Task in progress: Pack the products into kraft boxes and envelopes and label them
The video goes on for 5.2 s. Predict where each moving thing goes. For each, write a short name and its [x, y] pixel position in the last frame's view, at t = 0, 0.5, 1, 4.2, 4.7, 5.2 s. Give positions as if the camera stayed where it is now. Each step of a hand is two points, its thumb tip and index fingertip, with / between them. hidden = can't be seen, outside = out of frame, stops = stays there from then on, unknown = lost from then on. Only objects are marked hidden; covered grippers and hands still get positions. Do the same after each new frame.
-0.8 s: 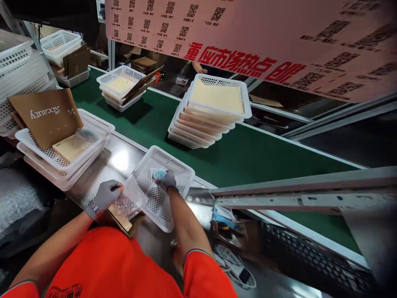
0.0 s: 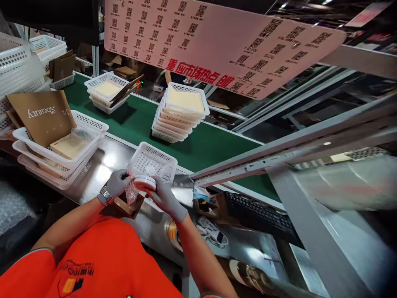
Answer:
small kraft shipping box: [127, 206] [127, 206] [127, 206] [121, 194] [123, 199] [124, 199]
flat tan product box: [123, 204] [123, 204] [123, 204] [120, 193] [124, 191] [122, 196]
left hand: [133, 177]/[131, 180] [130, 176]/[130, 179] [134, 182]/[134, 187] [111, 191]/[109, 185] [108, 188]/[107, 184] unknown
right hand: [146, 190]/[144, 181] [148, 191]/[140, 191] [143, 194]/[135, 190] [127, 199]/[130, 197] [140, 207]/[134, 188] [133, 210]/[132, 208]

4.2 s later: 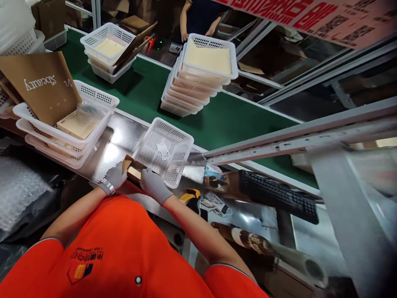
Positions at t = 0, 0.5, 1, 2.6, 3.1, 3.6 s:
small kraft shipping box: [135, 174] [137, 179] [138, 179] [143, 178] [138, 177] [138, 175]
right hand: [142, 179]/[144, 176] [156, 186]/[150, 168] [148, 188]/[147, 187] [149, 177]/[145, 173] [149, 182]/[146, 179] unknown

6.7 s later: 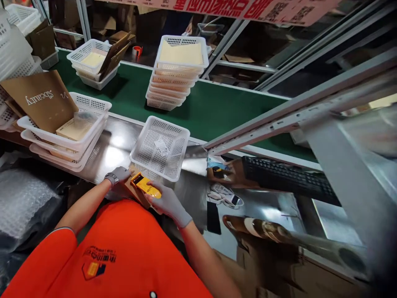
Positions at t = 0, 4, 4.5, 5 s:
small kraft shipping box: [138, 189] [111, 170] stops
yellow tape dispenser: [146, 187] [186, 198] stops
white shipping label: [161, 146] [143, 211] [155, 233] [161, 233]
left hand: [132, 169]/[128, 176] [149, 213]/[146, 206] unknown
right hand: [145, 193]/[144, 184] [152, 236]/[147, 227] [168, 254]/[160, 246] [166, 261]/[161, 249]

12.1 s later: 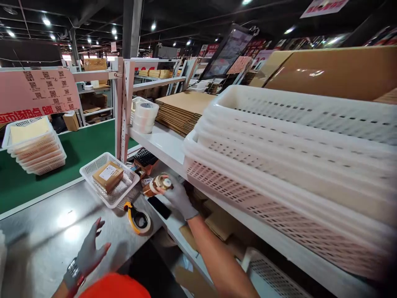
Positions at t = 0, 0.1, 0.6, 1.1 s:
amber drink bottle: [157, 185] [142, 199] [98, 240] [91, 240]
left hand: [108, 241]/[102, 220] [122, 239]/[113, 209] [108, 259]/[107, 236] [101, 259]/[97, 235]
right hand: [157, 188]/[160, 179] [144, 206]/[144, 190] [101, 237]/[98, 235] [91, 246]/[106, 206]

